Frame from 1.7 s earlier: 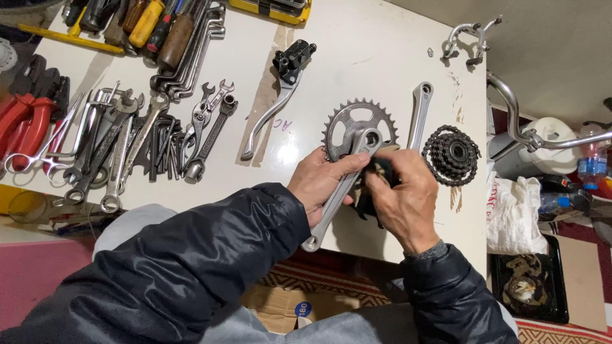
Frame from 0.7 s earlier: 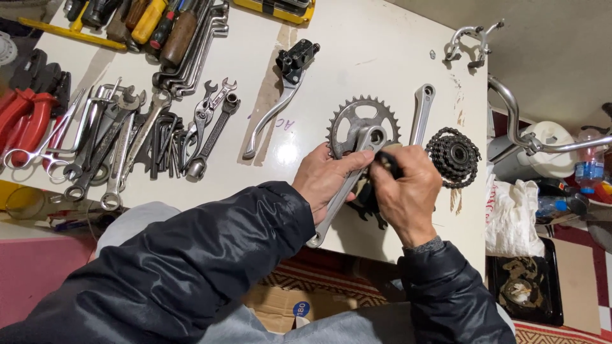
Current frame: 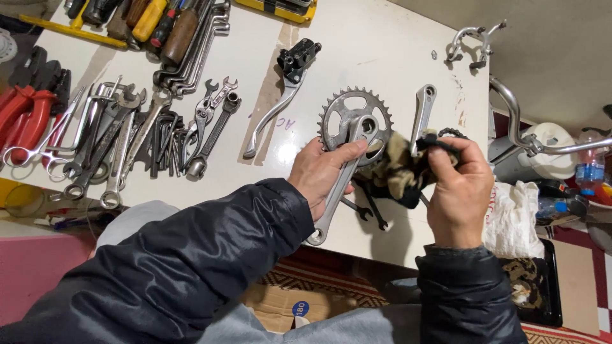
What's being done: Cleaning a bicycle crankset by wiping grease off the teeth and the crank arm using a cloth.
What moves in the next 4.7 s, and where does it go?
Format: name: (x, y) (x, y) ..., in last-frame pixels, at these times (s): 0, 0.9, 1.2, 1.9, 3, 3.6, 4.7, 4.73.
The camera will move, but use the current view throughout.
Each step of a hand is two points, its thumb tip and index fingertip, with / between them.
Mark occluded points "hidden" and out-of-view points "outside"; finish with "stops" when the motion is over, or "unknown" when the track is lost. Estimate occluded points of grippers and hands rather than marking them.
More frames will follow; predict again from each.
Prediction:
silver crankset with chainring: (355, 142) (365, 147) (364, 145) (364, 151) (365, 148) (366, 148) stops
camouflage cloth: (398, 172) (371, 185) (370, 184) (367, 187) (369, 180) (369, 182) (383, 173) (385, 171)
left hand: (366, 144)/(343, 155) (374, 144)/(352, 159) (372, 143)/(353, 157) (376, 147)/(353, 161) (376, 145)/(354, 159) (374, 147)/(353, 160) (380, 145)/(357, 159) (380, 144)/(358, 158)
right hand: (431, 148)/(436, 139) (387, 156)/(384, 147) (376, 163)/(371, 154) (373, 172)/(368, 164) (386, 156)/(379, 148) (387, 156)/(382, 149) (408, 150)/(403, 143) (410, 149)/(406, 142)

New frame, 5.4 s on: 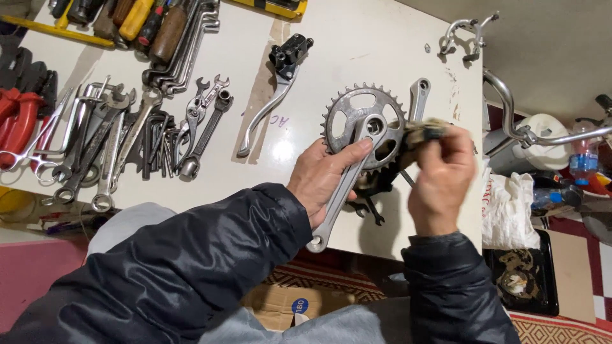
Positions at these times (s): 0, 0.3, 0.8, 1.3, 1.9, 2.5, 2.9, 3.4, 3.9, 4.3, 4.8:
silver crankset with chainring: (362, 142) (364, 151) (363, 146) (364, 149) (371, 157) (358, 137) (352, 132) (364, 140) (356, 138) (360, 153) (365, 160)
camouflage cloth: (400, 157) (389, 168) (382, 171) (389, 169) (394, 159) (377, 178) (370, 179) (346, 203) (361, 198) (349, 207) (348, 211)
left hand: (373, 142)/(352, 157) (375, 149)/(354, 164) (375, 145)/(351, 162) (375, 149)/(352, 164) (384, 160)/(360, 168) (364, 136)/(345, 149) (360, 136)/(341, 139) (355, 107)/(348, 126) (342, 97)/(336, 121) (353, 115)/(344, 140) (365, 119)/(348, 151)
right hand: (429, 132)/(431, 128) (407, 139)/(407, 130) (400, 145)/(403, 130) (410, 138)/(410, 129) (411, 129)/(414, 120) (401, 164)/(404, 162) (369, 185)/(363, 178) (376, 206)/(386, 189) (417, 174)/(426, 162) (386, 169)/(389, 159) (387, 171)/(382, 165)

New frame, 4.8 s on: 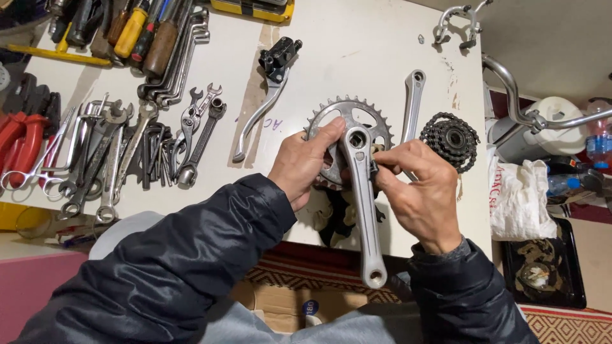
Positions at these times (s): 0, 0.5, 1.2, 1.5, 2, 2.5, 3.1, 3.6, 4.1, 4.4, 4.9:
silver crankset with chainring: (356, 156) (356, 161) (357, 168) (355, 163) (353, 161) (352, 160) (353, 157) (357, 161) (349, 158) (352, 149) (350, 141)
camouflage cloth: (340, 208) (339, 210) (337, 213) (335, 211) (333, 211) (336, 209) (336, 207) (336, 211) (334, 207) (338, 204) (346, 197)
left hand: (351, 114)/(339, 148) (345, 126)/(331, 155) (351, 129)/(336, 158) (342, 126)/(331, 153) (344, 123)/(333, 149) (341, 121)/(330, 148) (338, 123)/(329, 150) (341, 122)/(329, 152) (326, 120)/(323, 150) (324, 127)/(316, 146) (320, 122)/(324, 143)
right hand: (377, 165)/(372, 160) (380, 175)/(373, 169) (374, 163)/(370, 160) (375, 179)/(371, 177) (376, 178)/(371, 176) (372, 175)/(367, 174) (380, 172)/(374, 169) (372, 172)/(365, 168) (360, 188)/(361, 179) (368, 186)/(372, 168) (376, 173)/(390, 157)

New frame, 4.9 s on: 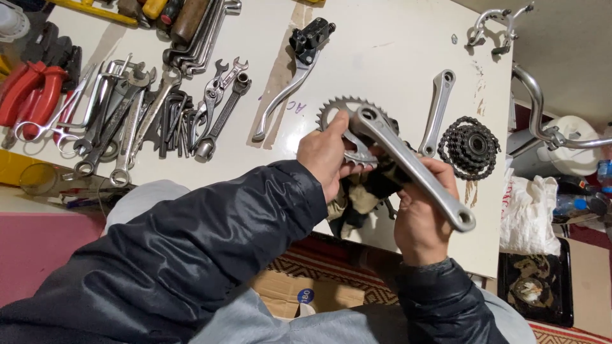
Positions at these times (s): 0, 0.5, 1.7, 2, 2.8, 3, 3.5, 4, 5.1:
silver crankset with chainring: (375, 133) (373, 118) (375, 122) (371, 117) (363, 108) (359, 107) (362, 110) (359, 99) (371, 113)
camouflage cloth: (365, 189) (357, 190) (362, 193) (360, 193) (372, 176) (370, 176) (372, 173) (367, 174) (370, 182)
left hand: (349, 110)/(346, 132) (351, 108)/(344, 129) (351, 119)/(333, 129) (351, 117)/(334, 125) (344, 110)/(330, 117) (339, 107)/(325, 117) (341, 110)/(330, 123) (337, 94)/(325, 112) (344, 112)/(327, 125)
right hand: (400, 168)/(417, 153) (376, 167)/(394, 149) (389, 170)/(394, 145) (380, 172)/(394, 143) (404, 153)/(398, 155) (403, 160)/(398, 163) (392, 172)/(387, 168) (354, 220)/(353, 205) (392, 174)/(386, 159)

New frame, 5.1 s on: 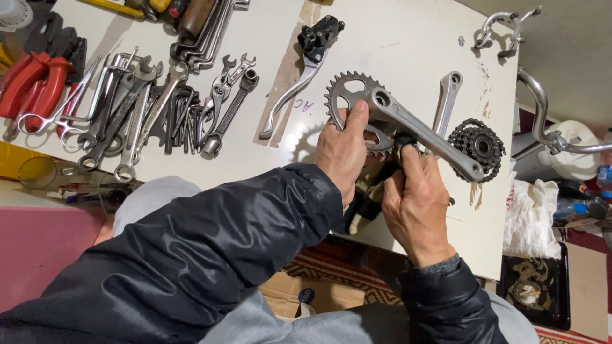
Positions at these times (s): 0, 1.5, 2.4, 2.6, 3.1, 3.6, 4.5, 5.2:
camouflage cloth: (379, 182) (383, 176) (382, 174) (385, 166) (390, 159) (387, 156) (383, 156) (380, 157)
left hand: (354, 110)/(335, 124) (365, 113)/(347, 120) (368, 110)/(352, 117) (365, 107)/(348, 115) (370, 100)/(352, 110) (363, 106)/(343, 115) (367, 113)/(348, 119) (367, 113)/(350, 117)
right hand: (401, 174)/(395, 159) (389, 187)/(388, 174) (403, 173)/(398, 166) (392, 187)/(387, 181) (380, 194)/(376, 185) (387, 183)/(381, 174) (387, 182)/(383, 169) (380, 186)/(378, 171)

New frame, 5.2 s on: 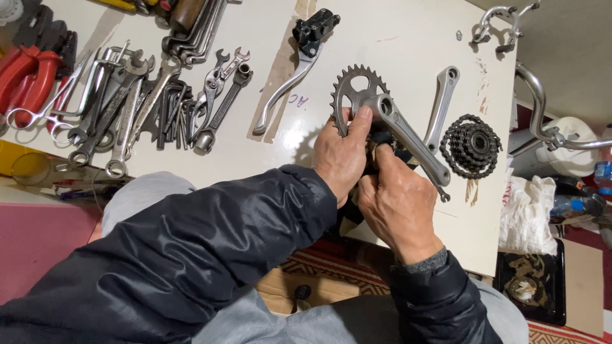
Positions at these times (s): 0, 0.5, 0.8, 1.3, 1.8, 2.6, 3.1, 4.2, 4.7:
silver crankset with chainring: (381, 114) (382, 113) (384, 111) (376, 89) (388, 118) (392, 149) (396, 156) (395, 150) (395, 147)
camouflage cloth: (377, 153) (379, 151) (380, 154) (364, 184) (401, 185) (389, 202) (393, 207) (398, 201) (398, 203)
left hand: (364, 108)/(347, 112) (363, 108)/(348, 114) (374, 102)/(357, 109) (355, 56)/(363, 84) (393, 76)/(370, 103) (410, 106)/(382, 125) (415, 113)/(387, 130) (413, 108)/(389, 128) (410, 107)/(390, 124)
right hand: (376, 182)/(374, 167) (381, 181)/(378, 170) (382, 179)/(383, 172) (381, 208)/(370, 216) (425, 206)/(412, 203) (425, 202)/(402, 194) (419, 205)/(407, 203) (410, 208)/(418, 215) (417, 209)/(424, 216)

